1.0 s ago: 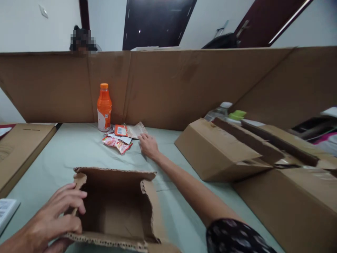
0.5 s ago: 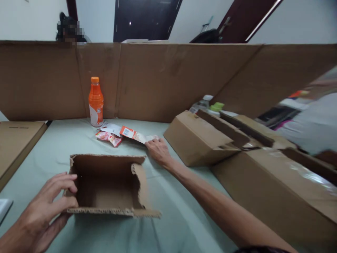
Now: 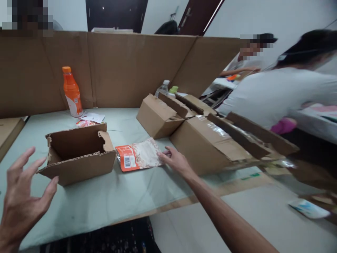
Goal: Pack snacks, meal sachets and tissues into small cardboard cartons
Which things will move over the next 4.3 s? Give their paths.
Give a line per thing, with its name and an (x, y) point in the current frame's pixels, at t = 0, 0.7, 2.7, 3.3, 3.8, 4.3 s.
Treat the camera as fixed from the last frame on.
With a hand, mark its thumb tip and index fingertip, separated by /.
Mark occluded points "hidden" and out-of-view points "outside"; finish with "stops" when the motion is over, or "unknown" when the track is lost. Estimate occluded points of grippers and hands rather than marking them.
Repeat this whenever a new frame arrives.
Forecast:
small cardboard carton: (79, 155) (79, 155) (79, 155) (91, 170) (95, 166) (100, 163)
orange and white snack pouch: (138, 155) (135, 162) (153, 88) (93, 158) (96, 173) (102, 170)
left hand: (54, 177)/(47, 157) (127, 197)/(130, 176) (71, 179)/(72, 160) (58, 181)/(57, 185) (70, 186)/(78, 183) (74, 190)/(81, 191)
right hand: (158, 154)/(159, 150) (144, 155)/(144, 157) (134, 127)/(117, 123) (94, 155)/(97, 160) (91, 165)/(88, 174) (86, 132)/(87, 128)

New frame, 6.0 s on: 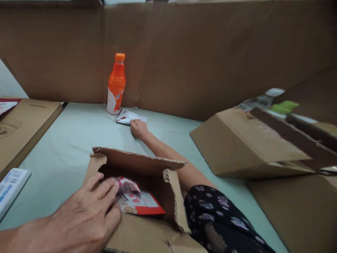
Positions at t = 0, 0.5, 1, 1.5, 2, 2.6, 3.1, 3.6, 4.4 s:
small cardboard carton: (140, 204) (137, 203) (135, 201) (139, 216) (132, 197) (119, 183) (245, 207) (266, 197) (266, 197)
small pink snack packet: (125, 186) (125, 193) (126, 203) (126, 219) hidden hidden hidden hidden hidden
white Super Meal sachet: hidden hidden (126, 191) (139, 206) hidden hidden hidden hidden hidden

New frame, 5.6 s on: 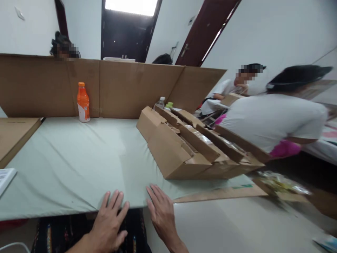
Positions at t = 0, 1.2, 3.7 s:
small cardboard carton: (174, 153) (174, 153) (91, 159)
right hand: (149, 201)/(145, 189) (171, 141)/(178, 132) (76, 158)/(76, 162)

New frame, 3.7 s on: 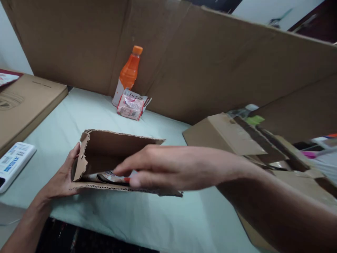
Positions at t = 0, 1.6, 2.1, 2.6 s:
small cardboard carton: (121, 160) (42, 73) (44, 69) (46, 65)
orange and white snack pouch: (112, 178) (129, 107) stops
left hand: (87, 181)/(79, 142) (37, 94)/outside unknown
right hand: (127, 188)/(118, 184) (135, 151)/(131, 147) (138, 147)/(133, 142) (244, 128)/(235, 126)

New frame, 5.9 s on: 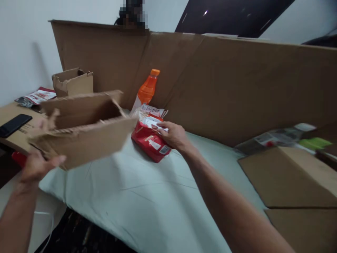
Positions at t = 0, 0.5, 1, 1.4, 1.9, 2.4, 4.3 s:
small cardboard carton: (84, 134) (59, 108) (131, 101) stops
small cardboard carton: (305, 231) (305, 231) (305, 231) (305, 231) outside outside (199, 201)
red snack bag: (151, 142) (138, 151) (136, 132) (143, 128) stops
white Super Meal sachet: (151, 122) (162, 130) stops
left hand: (68, 151)/(46, 121) (44, 120)/(11, 106) unknown
right hand: (157, 130)/(153, 130) (148, 175)/(144, 153) (145, 137)/(142, 137) (225, 180)/(217, 173) outside outside (232, 142)/(226, 146)

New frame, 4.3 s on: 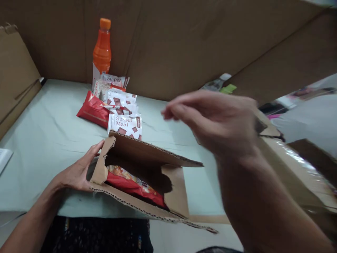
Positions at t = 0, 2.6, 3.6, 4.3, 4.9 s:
small cardboard carton: (143, 179) (71, 70) stops
small cardboard carton: (216, 117) (216, 117) (218, 124) (211, 217) (152, 213)
purple and white tissue pack: hidden hidden hidden (263, 244) (170, 219)
left hand: (104, 188)/(103, 140) (74, 139)/(68, 120) (79, 148)/(75, 136) (167, 212)/(163, 147) (118, 221)/(111, 160)
right hand: (169, 107)/(165, 113) (162, 129)/(166, 124) (232, 120)/(227, 118) outside (189, 232)/(161, 207)

